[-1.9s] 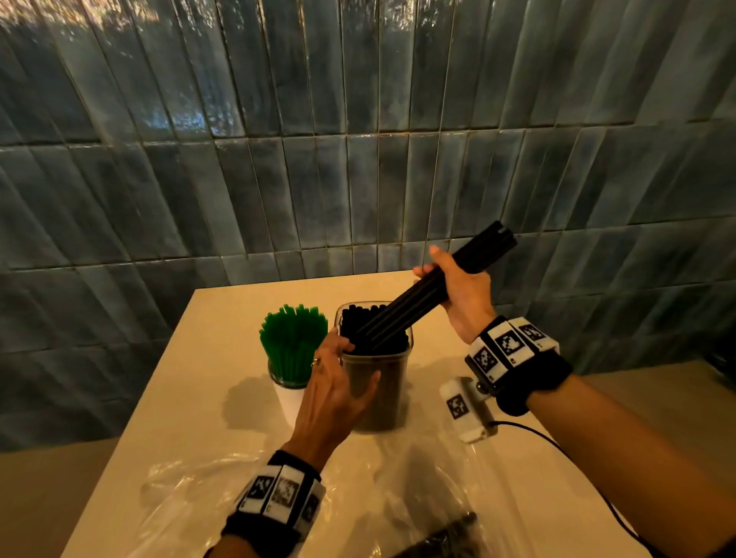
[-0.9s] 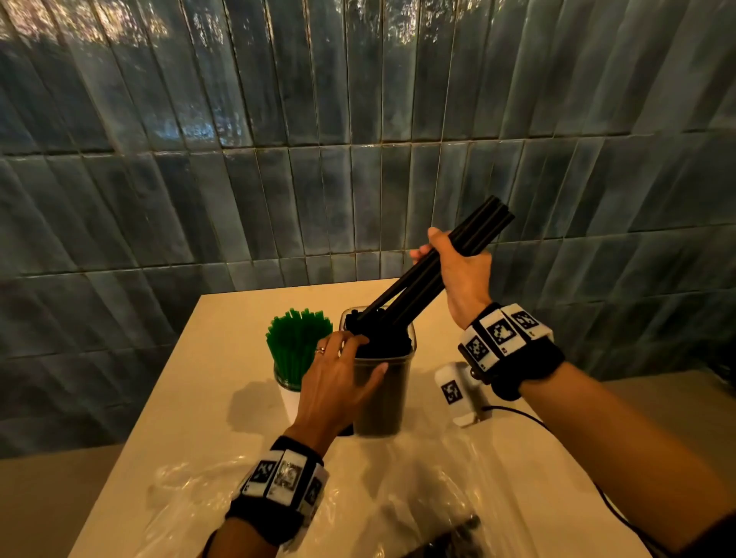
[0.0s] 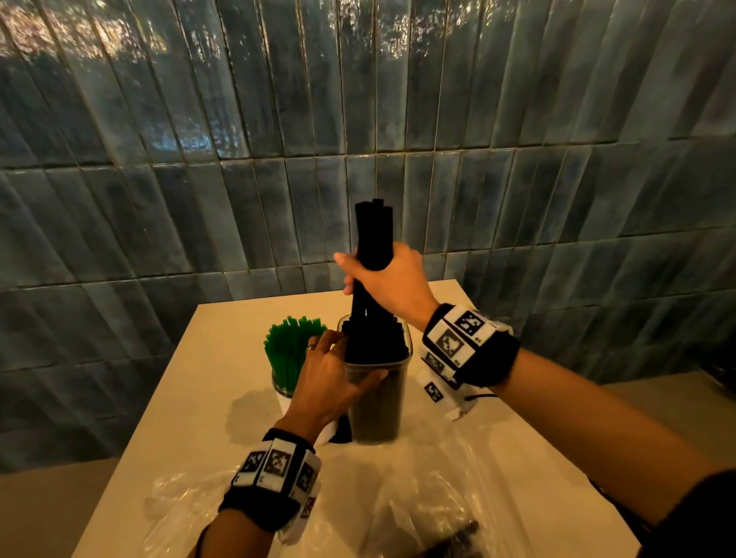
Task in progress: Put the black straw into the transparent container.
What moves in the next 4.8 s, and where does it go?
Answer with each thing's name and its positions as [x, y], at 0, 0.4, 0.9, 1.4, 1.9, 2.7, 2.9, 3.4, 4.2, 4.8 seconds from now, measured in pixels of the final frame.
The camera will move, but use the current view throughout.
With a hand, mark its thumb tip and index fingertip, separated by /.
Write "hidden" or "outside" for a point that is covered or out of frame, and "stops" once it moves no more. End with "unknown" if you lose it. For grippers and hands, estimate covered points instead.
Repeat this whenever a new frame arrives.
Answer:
thick bundle of black straws: [374, 270] [379, 269] [370, 264] [363, 239] [448, 285] [429, 327] [434, 318] [416, 354] hidden hidden
tall transparent container: [377, 387] [375, 387] [374, 388] [375, 386] [378, 380] [379, 393] [381, 390] [408, 382] [382, 389] [383, 377]
left hand: [387, 368]/[358, 335] [379, 370]/[356, 331] [388, 368]/[350, 322] [380, 312]/[368, 314] [387, 391]/[363, 369] [385, 422]/[362, 410] [405, 430]/[363, 397] [436, 417]/[376, 360] [414, 405]/[345, 354] [390, 370]/[340, 341]
right hand: [338, 252]/[348, 270] [350, 235]/[360, 254] [341, 237]/[351, 243] [323, 256]/[326, 270] [424, 265]/[420, 279] [408, 308]/[406, 320] [393, 317]/[396, 325] [374, 371]/[381, 364] [364, 354]/[360, 311] [350, 406]/[347, 344]

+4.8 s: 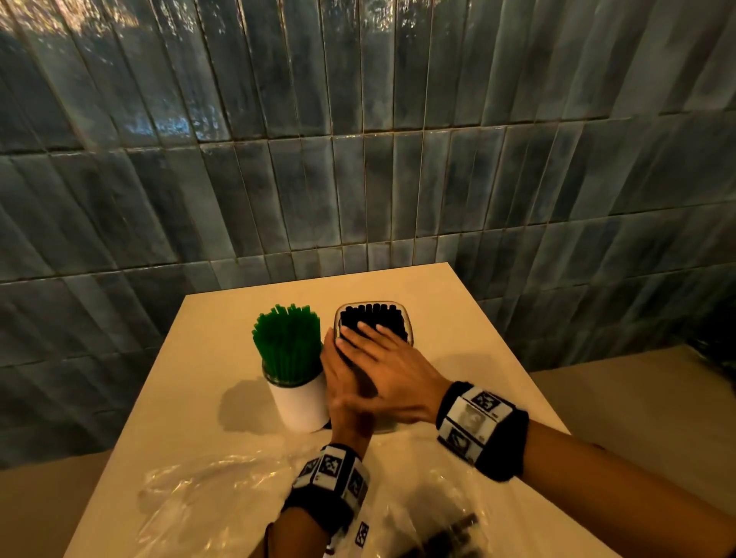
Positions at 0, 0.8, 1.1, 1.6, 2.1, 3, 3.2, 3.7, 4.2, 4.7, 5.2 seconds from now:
medium bundle of black straws: hidden outside outside outside [415, 537] [453, 448] [434, 396] [503, 243] [444, 216] [380, 231] [375, 245]
clear plastic straw package: [420, 504] [420, 504] [411, 541] [399, 532] [400, 525] [429, 464] stops
left hand: [382, 355]/[331, 328] outside/[408, 487] outside/[380, 507] outside/[373, 499] outside/[374, 495] [430, 461]/[418, 446] [419, 426]/[411, 441] [430, 364]/[381, 283] [420, 378]/[387, 333] [418, 385]/[390, 338] [414, 376]/[384, 332]
right hand: [341, 394]/[337, 331] [508, 486]/[492, 477] [477, 533]/[463, 509] outside/[438, 538] [485, 524]/[480, 512] [496, 446]/[472, 429] [462, 389]/[461, 269] [482, 221]/[468, 261] [435, 207]/[419, 231] [356, 229]/[357, 247] [342, 263]/[342, 280]

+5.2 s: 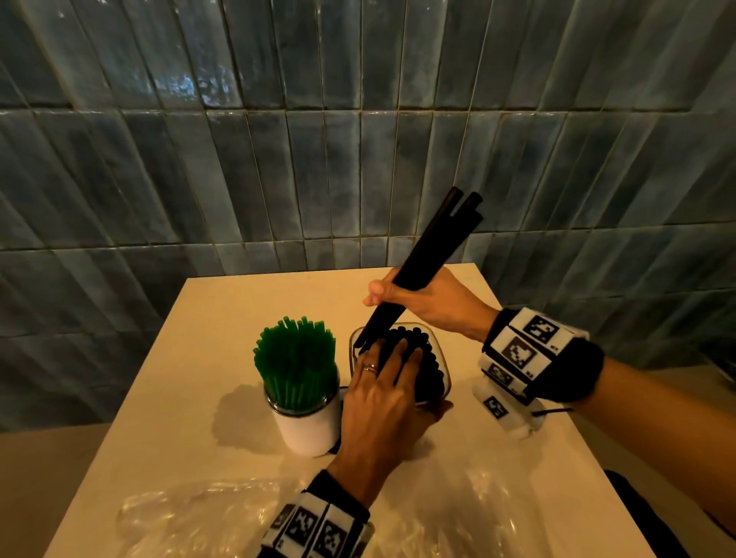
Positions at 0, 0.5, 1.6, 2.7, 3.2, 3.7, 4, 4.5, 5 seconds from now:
medium bundle of black straws: [420, 267] [411, 256] [370, 333] hidden hidden hidden hidden hidden hidden
tall transparent container: [400, 389] [399, 387] [398, 386] [393, 407] stops
clear plastic straw package: [449, 512] [449, 512] [449, 512] [449, 512] [449, 512] outside outside outside outside
left hand: [445, 421]/[412, 361] [448, 423]/[413, 362] [450, 400]/[419, 357] [407, 407]/[376, 369] [411, 541]/[382, 470] outside outside outside outside
right hand: [371, 283]/[368, 300] [367, 292]/[374, 292] [333, 296]/[325, 305] [370, 358]/[358, 320] [512, 388]/[498, 372] outside outside outside [578, 554]/[565, 540]

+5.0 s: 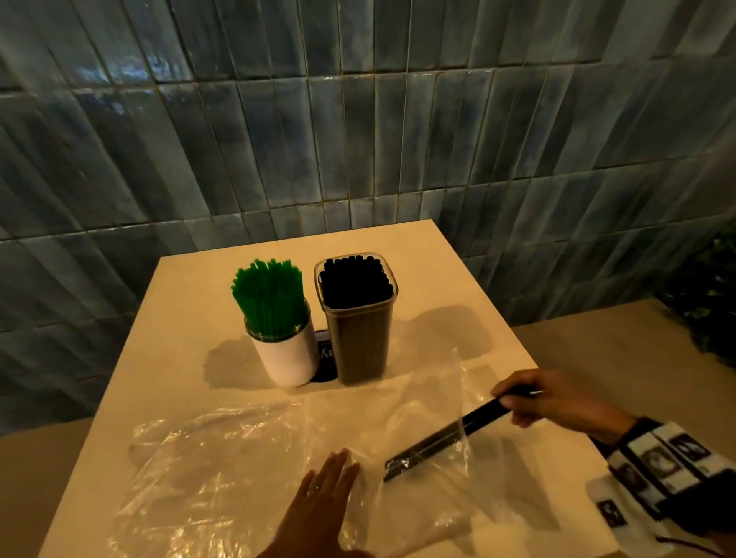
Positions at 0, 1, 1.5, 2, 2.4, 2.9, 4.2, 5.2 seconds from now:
thin bundle of black straws: [460, 429] [437, 310] [433, 287] [422, 318] [424, 328] [434, 312] [471, 230] [399, 273]
tall transparent container: [358, 320] [358, 320] [363, 313] [372, 343] stops
clear plastic straw package: [397, 458] [400, 406] stops
left hand: [377, 550]/[347, 469] [444, 385]/[438, 400] [403, 316]/[365, 245] [407, 369]/[363, 303] [408, 372]/[354, 314] [413, 378]/[381, 316] [416, 376]/[381, 318] [417, 373]/[382, 310]
right hand: [502, 405]/[494, 398] [430, 286]/[396, 292] [403, 248]/[396, 246] [386, 299]/[376, 286] [375, 314]/[372, 294] [385, 314]/[378, 297] [475, 206]/[457, 236] [368, 281]/[372, 271]

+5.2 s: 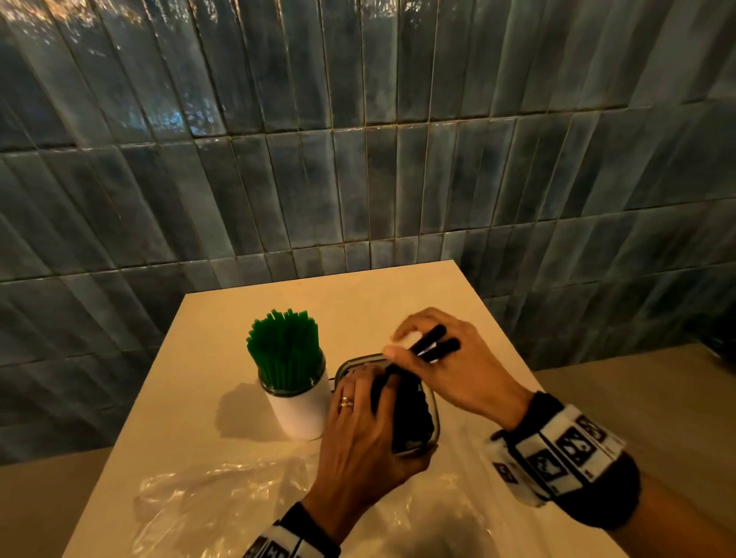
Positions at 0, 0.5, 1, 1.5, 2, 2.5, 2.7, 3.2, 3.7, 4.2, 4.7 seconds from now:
tall transparent container: [391, 410] [385, 399] [378, 367] [377, 368] [377, 366] [377, 366] [374, 355] stops
left hand: [436, 447]/[399, 373] [429, 427]/[388, 355] [417, 385]/[371, 303] [396, 369]/[343, 307] [386, 369]/[328, 318] [384, 377]/[347, 336] [375, 362]/[346, 330] [378, 368]/[347, 333] [371, 383]/[332, 342] [314, 375]/[241, 324] [300, 360]/[280, 329]
right hand: [384, 349]/[389, 335] [368, 377]/[364, 306] [356, 333]/[363, 285] [365, 327]/[362, 298] [370, 355]/[365, 304] [390, 318]/[403, 298] [387, 313]/[396, 296] [374, 311]/[390, 278] [345, 333]/[344, 297] [303, 411]/[311, 346] [269, 391]/[310, 328]

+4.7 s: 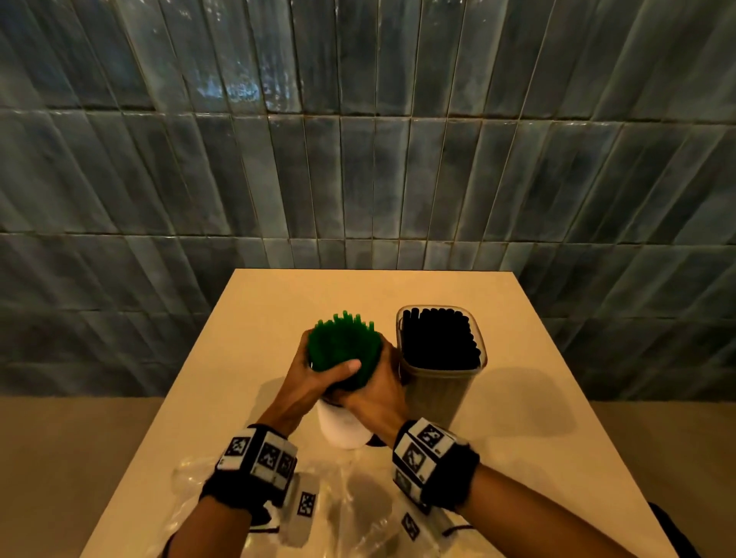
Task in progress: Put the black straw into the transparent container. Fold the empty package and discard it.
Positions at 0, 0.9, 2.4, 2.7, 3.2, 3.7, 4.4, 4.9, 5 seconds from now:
clear plastic straw package: [443, 512] [443, 512] [512, 529] [509, 518] [439, 411] [566, 364] [541, 414] [612, 473] [583, 441]
left hand: [358, 368]/[337, 329] [341, 427]/[292, 371] [354, 416]/[362, 427] [315, 407]/[340, 403] [322, 403]/[351, 406] [351, 390]/[339, 393] [329, 355]/[349, 359] [462, 401]/[495, 361] [458, 394]/[493, 343]
right hand: [320, 394]/[367, 332] [359, 469]/[377, 402] [631, 391]/[610, 398] [640, 358]/[612, 366] [560, 416]/[527, 429] [733, 413]/[697, 382] [672, 422]/[634, 432] [583, 497]/[649, 400] [614, 454]/[678, 383]

